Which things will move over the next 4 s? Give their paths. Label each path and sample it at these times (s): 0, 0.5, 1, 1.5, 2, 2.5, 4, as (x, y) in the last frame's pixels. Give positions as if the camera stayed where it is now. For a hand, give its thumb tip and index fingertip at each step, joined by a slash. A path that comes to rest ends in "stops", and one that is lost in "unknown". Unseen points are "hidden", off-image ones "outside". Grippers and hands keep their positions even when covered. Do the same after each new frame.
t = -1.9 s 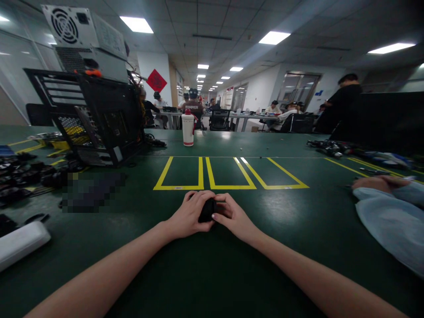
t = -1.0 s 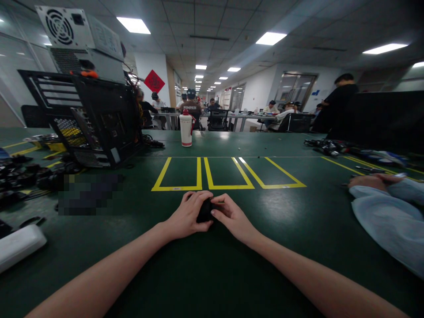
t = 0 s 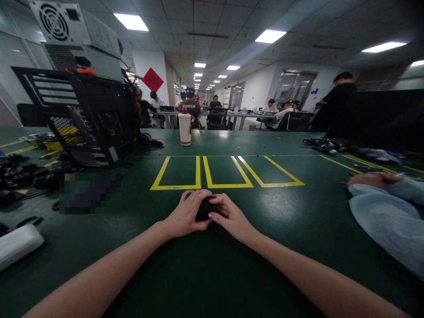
left hand: (208, 220)/(214, 195) (208, 221)/(214, 196) (208, 221)/(214, 195) (208, 221)/(214, 196) (208, 220)/(214, 196) (209, 221)/(215, 196) (206, 208)/(205, 189)

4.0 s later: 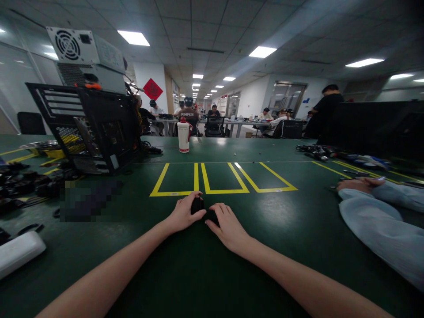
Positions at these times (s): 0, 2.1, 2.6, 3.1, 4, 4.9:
right hand: (208, 221)/(207, 211) (233, 204)/(232, 203) (230, 209)/(228, 206) (217, 214)/(214, 210) (209, 218)/(206, 204) (206, 217)/(205, 206)

